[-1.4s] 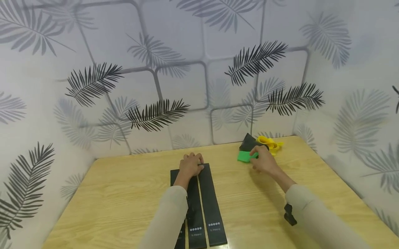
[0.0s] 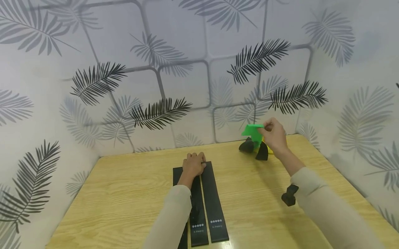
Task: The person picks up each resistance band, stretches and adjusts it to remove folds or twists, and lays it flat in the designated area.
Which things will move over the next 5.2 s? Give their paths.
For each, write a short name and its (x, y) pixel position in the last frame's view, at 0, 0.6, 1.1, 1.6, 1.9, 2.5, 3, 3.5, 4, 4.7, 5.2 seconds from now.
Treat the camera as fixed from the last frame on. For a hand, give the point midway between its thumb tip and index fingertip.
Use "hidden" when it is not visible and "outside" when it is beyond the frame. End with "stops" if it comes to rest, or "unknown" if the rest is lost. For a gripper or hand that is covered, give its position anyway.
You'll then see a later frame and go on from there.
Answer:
green resistance band: (254, 134) (252, 140) (243, 150) (234, 159) (228, 159) (224, 159) (225, 158) (226, 160) (225, 161) (226, 173) (229, 191)
left hand: (206, 160) (206, 160) (226, 145) (227, 132) (223, 127) (221, 122) (221, 120) (218, 119) (216, 119) (217, 131) (222, 149)
right hand: (257, 127) (255, 123) (242, 131) (232, 143) (226, 150) (221, 152) (224, 159) (230, 171) (231, 184) (238, 208) (239, 223)

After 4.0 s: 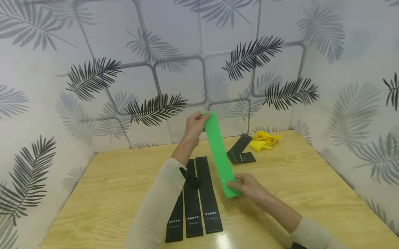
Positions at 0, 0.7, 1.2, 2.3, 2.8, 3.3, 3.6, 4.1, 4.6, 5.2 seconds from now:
green resistance band: (220, 156) (222, 168) (225, 185) (225, 189) stops
left hand: (211, 115) (212, 127) (218, 145) (216, 154) (217, 154) (217, 154) (216, 154) (215, 154) (215, 154) (219, 149)
right hand: (225, 178) (232, 201) (233, 215) (233, 223) (235, 224) (245, 230) (243, 205) (245, 156) (243, 155) (242, 154)

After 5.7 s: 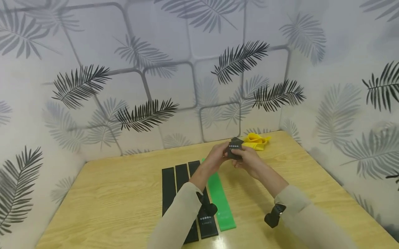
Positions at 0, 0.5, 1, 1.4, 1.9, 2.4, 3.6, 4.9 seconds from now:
black resistance band: (235, 148) (229, 150) (225, 152) (224, 155) (222, 159) (224, 166) (234, 183) (234, 190)
left hand: (230, 142) (227, 131) (220, 125) (218, 126) (213, 125) (216, 127) (222, 146) (223, 153)
right hand: (230, 147) (229, 158) (226, 165) (226, 168) (226, 179) (231, 193) (245, 212) (247, 220)

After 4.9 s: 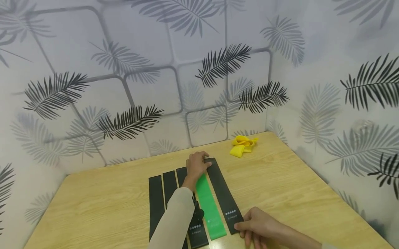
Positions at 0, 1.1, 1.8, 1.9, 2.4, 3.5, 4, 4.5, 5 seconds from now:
yellow resistance band: (241, 148) (241, 148) (246, 132) (248, 127) (247, 129) (219, 145) (222, 148) (223, 153) (224, 157)
left hand: (211, 157) (210, 154) (211, 156) (211, 156) (211, 152) (222, 129) (223, 131) (219, 131) (216, 130)
right hand: (237, 224) (235, 154) (245, 119) (246, 113) (243, 108) (222, 142) (223, 151) (229, 167) (234, 179)

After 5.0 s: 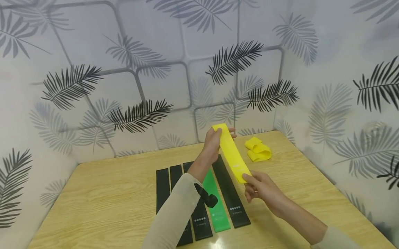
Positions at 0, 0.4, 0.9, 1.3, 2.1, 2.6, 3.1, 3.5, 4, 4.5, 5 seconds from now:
yellow resistance band: (232, 154) (234, 157) (235, 159) (241, 169) (243, 181) (244, 182) (243, 184) (244, 185) stops
left hand: (224, 126) (223, 127) (222, 125) (228, 136) (227, 148) (228, 150) (228, 149) (228, 152) (227, 151) (228, 151) (227, 146)
right hand: (241, 175) (248, 179) (251, 187) (254, 197) (261, 205) (260, 207) (259, 208) (260, 209) (260, 210) (261, 213) (265, 193)

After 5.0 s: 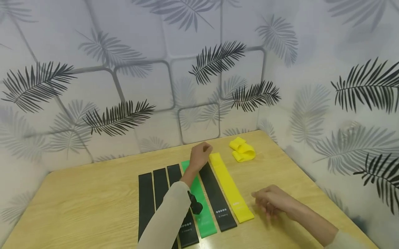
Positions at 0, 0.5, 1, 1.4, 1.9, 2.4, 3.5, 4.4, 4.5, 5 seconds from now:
yellow resistance band: (243, 150) (243, 150) (241, 147) (241, 150) (233, 140) (235, 141) (224, 156) (237, 159) (238, 158) (246, 160)
left hand: (212, 147) (222, 162) (218, 166) (219, 165) (226, 150) (234, 142) (231, 139) (244, 158) (243, 161) (244, 180)
right hand: (250, 194) (241, 151) (231, 148) (237, 139) (238, 125) (235, 123) (235, 145) (234, 131) (238, 130) (247, 126)

